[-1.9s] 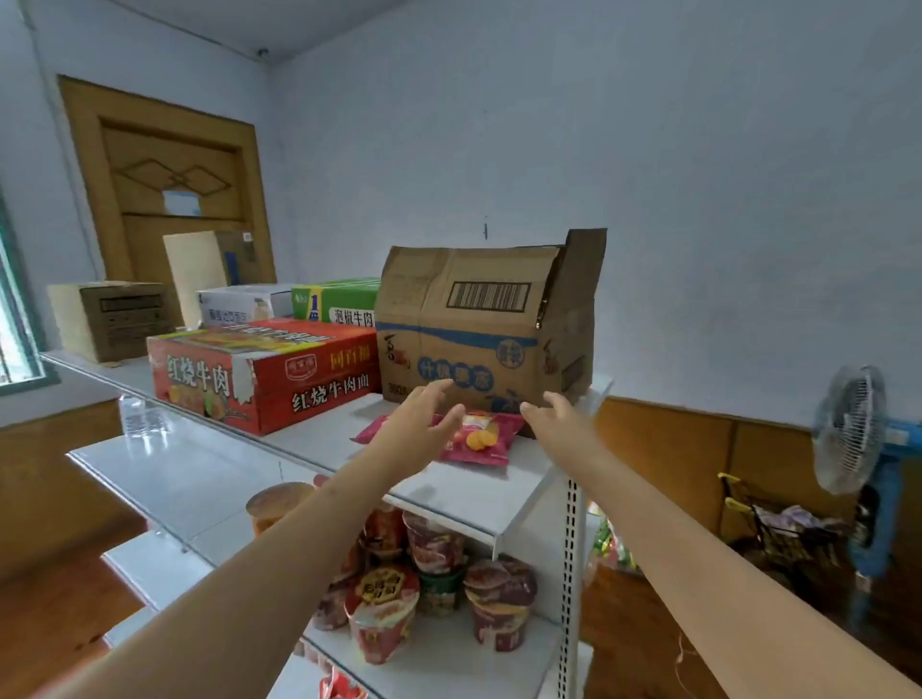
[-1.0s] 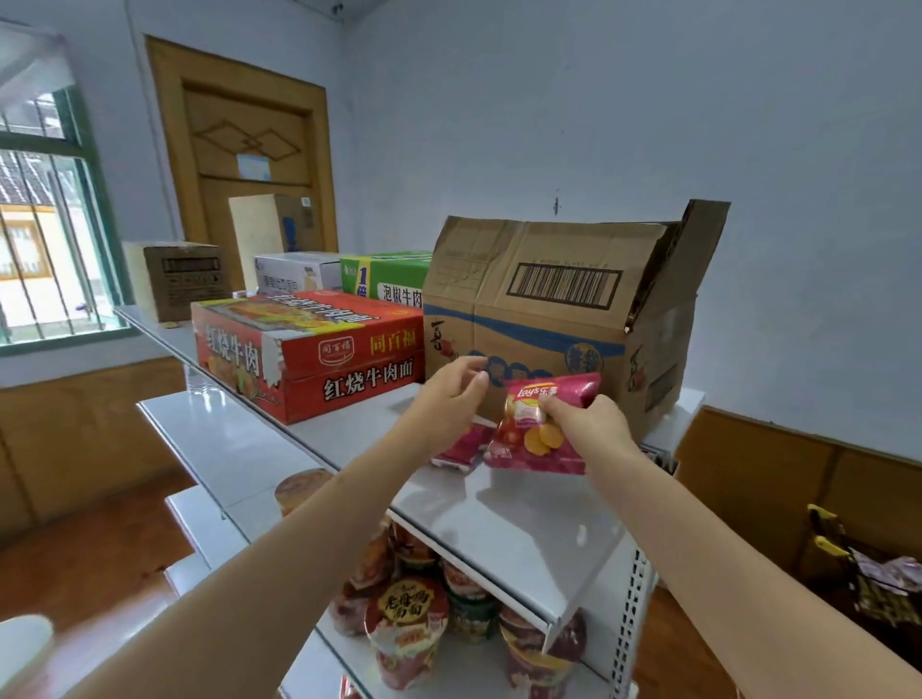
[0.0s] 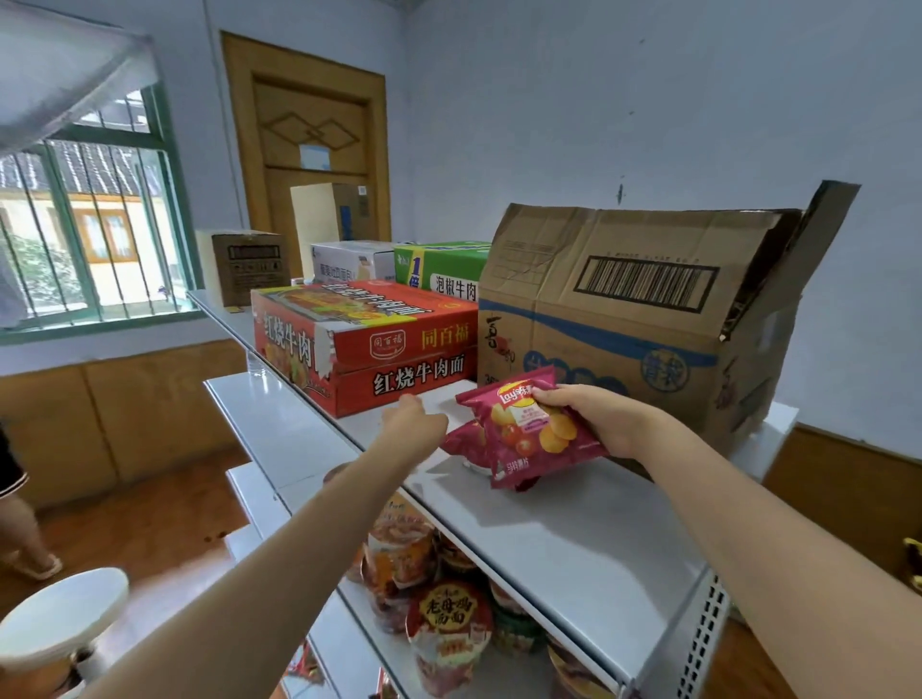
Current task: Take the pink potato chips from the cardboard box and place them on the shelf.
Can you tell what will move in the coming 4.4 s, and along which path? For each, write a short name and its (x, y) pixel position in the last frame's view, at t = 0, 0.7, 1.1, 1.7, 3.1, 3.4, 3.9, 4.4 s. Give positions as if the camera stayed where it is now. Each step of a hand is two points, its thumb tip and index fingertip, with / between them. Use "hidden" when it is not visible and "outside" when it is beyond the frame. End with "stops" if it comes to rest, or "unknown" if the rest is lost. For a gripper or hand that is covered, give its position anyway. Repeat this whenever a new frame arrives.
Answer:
pink potato chip bags: (524, 428) (559, 416) (918, 503) hidden hidden hidden hidden hidden
left hand: (441, 420)/(423, 409) (544, 370)/(537, 389) (900, 435)/(848, 413) unknown
right hand: (527, 396)/(526, 404) (574, 378)/(578, 367) outside/(909, 443) unknown

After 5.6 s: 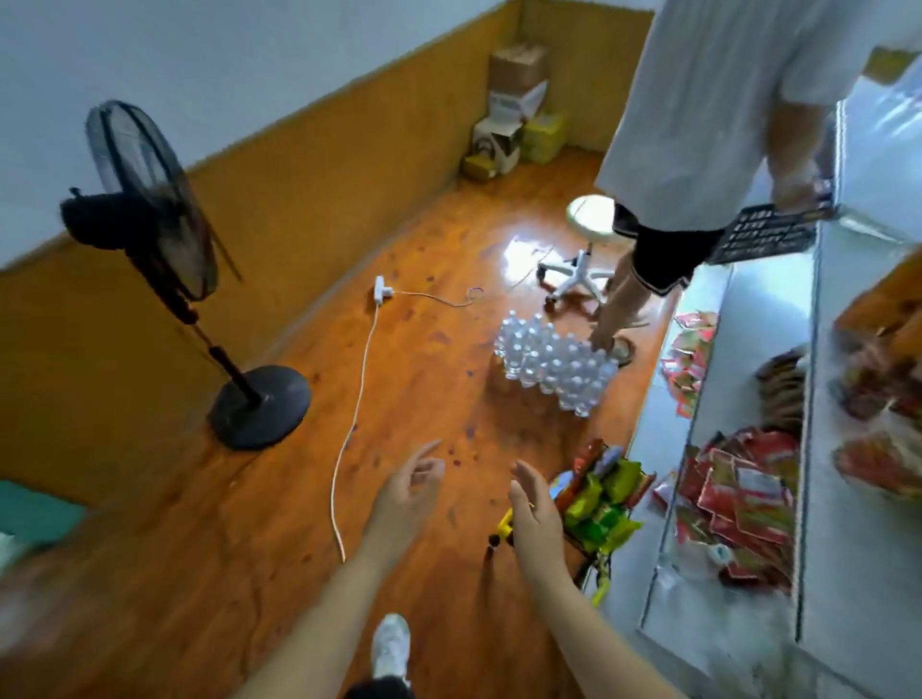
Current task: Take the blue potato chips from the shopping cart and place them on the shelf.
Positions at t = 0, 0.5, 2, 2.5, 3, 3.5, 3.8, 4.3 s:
blue and orange potato chip bags: (575, 470) (575, 470) (608, 430) (611, 410) (657, 542) outside hidden hidden
left hand: (445, 462)/(445, 443) (552, 405)/(552, 399) (604, 437)/(607, 415) (610, 400)/(618, 402) (696, 520)/(688, 522) outside unknown
right hand: (512, 479)/(514, 460) (604, 443)/(618, 442) (636, 433)/(615, 436) (629, 396)/(624, 405) (681, 535)/(680, 541) outside unknown

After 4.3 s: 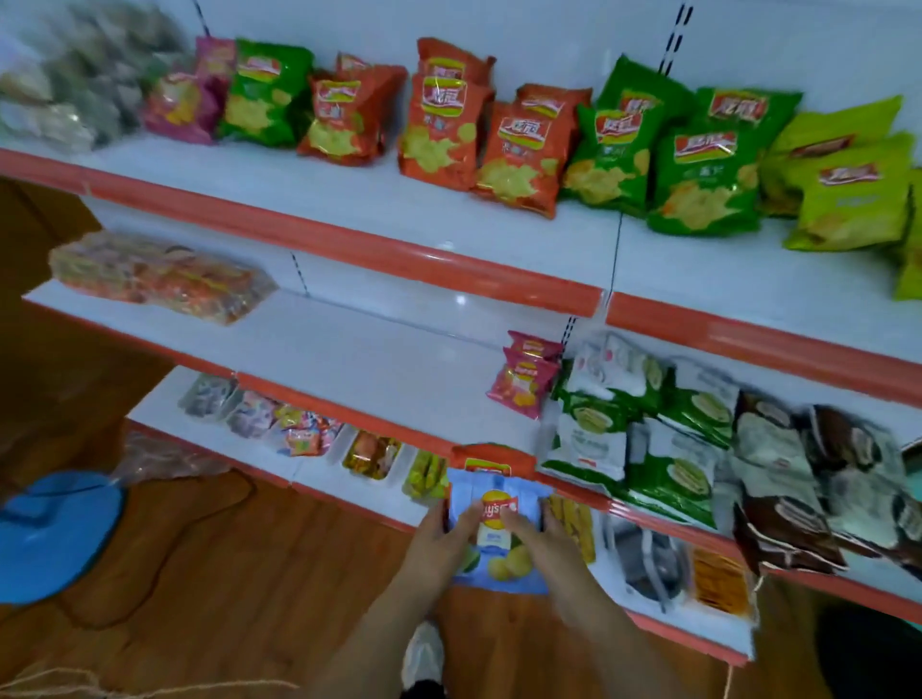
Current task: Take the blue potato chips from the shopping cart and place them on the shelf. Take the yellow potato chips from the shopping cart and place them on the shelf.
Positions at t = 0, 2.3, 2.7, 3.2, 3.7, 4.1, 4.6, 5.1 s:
blue and orange potato chip bags: (494, 523) (519, 416) stops
left hand: (483, 505)/(481, 507) outside unknown
right hand: (504, 511)/(513, 505) outside unknown

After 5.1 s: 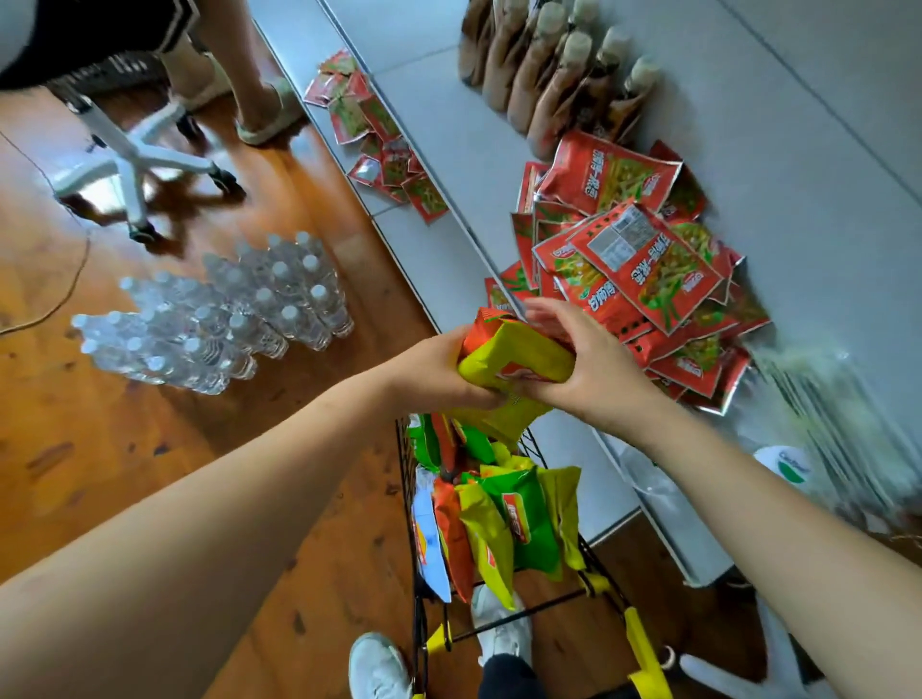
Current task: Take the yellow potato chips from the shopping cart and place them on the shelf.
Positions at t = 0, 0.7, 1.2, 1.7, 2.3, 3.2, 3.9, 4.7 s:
yellow and orange potato chip bags: (510, 369) outside hidden hidden hidden hidden hidden hidden
left hand: (502, 401)/(505, 354) (713, 671)/(605, 499) unknown
right hand: (510, 385)/(523, 305) outside/(706, 604) unknown

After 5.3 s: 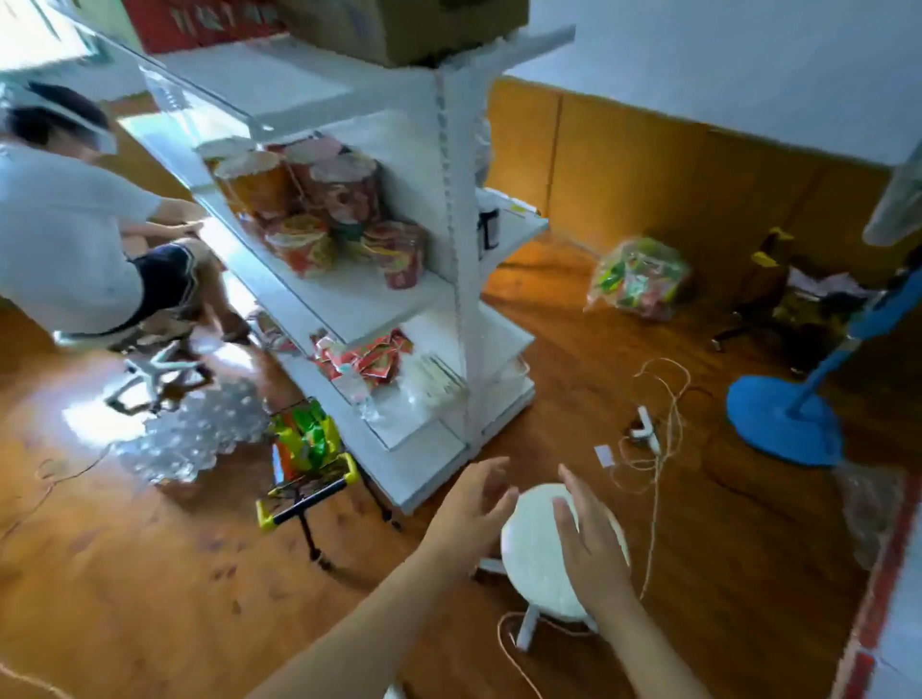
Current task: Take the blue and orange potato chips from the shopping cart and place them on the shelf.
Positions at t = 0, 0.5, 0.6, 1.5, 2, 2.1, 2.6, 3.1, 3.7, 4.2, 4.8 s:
blue and orange potato chip bags: (282, 458) (282, 458) (282, 458) (286, 445) (286, 444) (287, 444) (278, 434) (282, 435) (258, 389) (259, 370) (351, 428)
left hand: (519, 487)/(511, 457) (222, 454)/(224, 446) (215, 452)/(215, 448) (290, 456)/(286, 456) (280, 456)/(283, 459) (281, 456)/(285, 460) (286, 448)/(282, 449) (272, 443)/(273, 449) (244, 390)/(248, 384) (232, 360)/(239, 347) (355, 420)/(378, 404)
right hand: (556, 493)/(555, 462) (276, 419)/(300, 411) (266, 416)/(289, 409) (286, 440)/(290, 442) (281, 442)/(295, 442) (281, 443)/(294, 443) (274, 425)/(278, 426) (307, 428)/(310, 423) (262, 378)/(271, 385) (275, 352)/(262, 361) (393, 390)/(380, 411)

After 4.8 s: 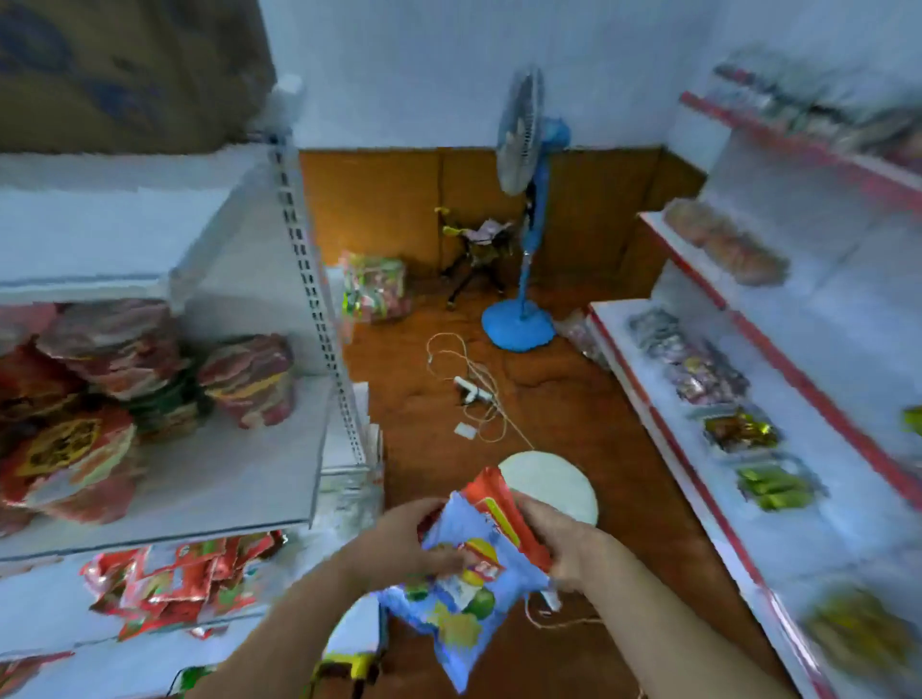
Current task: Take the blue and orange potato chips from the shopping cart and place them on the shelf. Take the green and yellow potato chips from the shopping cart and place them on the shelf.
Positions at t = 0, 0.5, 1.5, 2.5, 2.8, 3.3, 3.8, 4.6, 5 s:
blue and orange potato chip bags: (471, 574) (840, 473) (899, 396) (897, 413) (897, 402) (897, 402) hidden hidden hidden
left hand: (473, 559)/(466, 525) (849, 452)/(824, 456) (886, 394)/(882, 388) (889, 410)/(874, 397) (887, 366)/(861, 354) (818, 315)/(787, 306) (645, 415)/(610, 407) outside outside
right hand: (482, 492)/(468, 530) (855, 461)/(847, 472) outside outside outside (848, 313)/(829, 308) (662, 394)/(627, 384) outside outside

